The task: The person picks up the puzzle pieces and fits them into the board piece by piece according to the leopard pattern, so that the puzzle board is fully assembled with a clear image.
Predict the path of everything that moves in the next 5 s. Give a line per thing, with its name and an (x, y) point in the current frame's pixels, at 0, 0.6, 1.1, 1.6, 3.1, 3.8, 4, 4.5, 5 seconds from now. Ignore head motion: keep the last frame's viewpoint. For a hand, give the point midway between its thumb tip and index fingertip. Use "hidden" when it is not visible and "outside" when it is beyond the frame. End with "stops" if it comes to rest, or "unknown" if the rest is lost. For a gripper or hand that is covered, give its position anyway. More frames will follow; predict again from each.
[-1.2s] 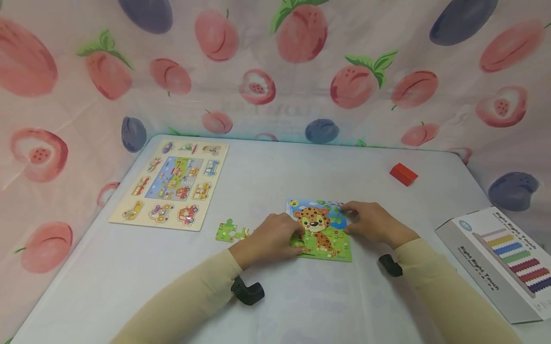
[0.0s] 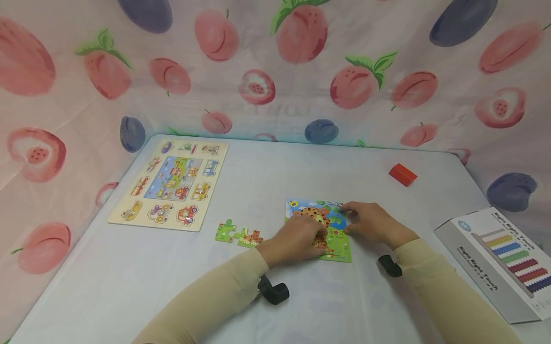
left hand: (327, 244) (331, 245) (333, 244) (336, 244) (334, 243) (306, 229) (294, 227) (267, 225) (252, 232)

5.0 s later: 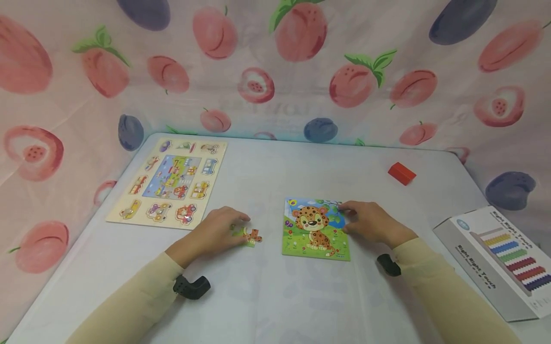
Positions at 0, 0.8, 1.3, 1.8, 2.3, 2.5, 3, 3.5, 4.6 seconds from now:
puzzle piece with leopard body: (251, 236) (249, 237) (251, 237) (257, 235) (277, 235) (282, 237) (294, 241) (300, 241) (309, 241)
left hand: (251, 231) (245, 236) (246, 236) (253, 234) (272, 235) (278, 236) (289, 240) (296, 241) (304, 241)

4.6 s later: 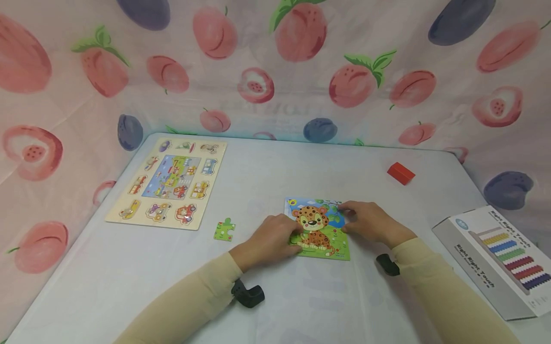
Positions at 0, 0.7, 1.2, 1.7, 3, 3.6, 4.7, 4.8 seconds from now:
left hand: (304, 241) (310, 242) (313, 242) (316, 242) (319, 244) (321, 244) (315, 239) (311, 237)

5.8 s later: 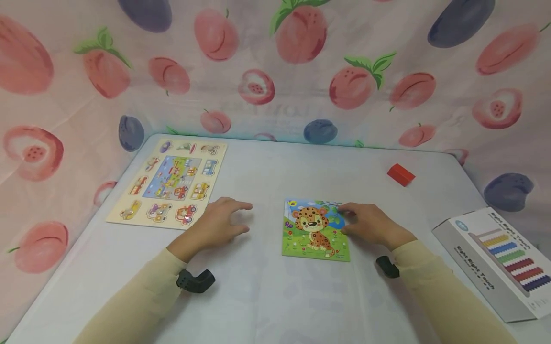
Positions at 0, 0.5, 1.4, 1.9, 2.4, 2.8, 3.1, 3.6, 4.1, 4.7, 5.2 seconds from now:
green grass corner puzzle piece: (224, 230) (224, 230) (226, 230) (231, 228) (249, 233) (262, 234) (268, 235) (279, 237) (287, 239) (294, 241) (295, 242)
left hand: (253, 218) (225, 222) (223, 229) (230, 228) (247, 234) (260, 235) (266, 236) (275, 237) (284, 240) (290, 243) (292, 242)

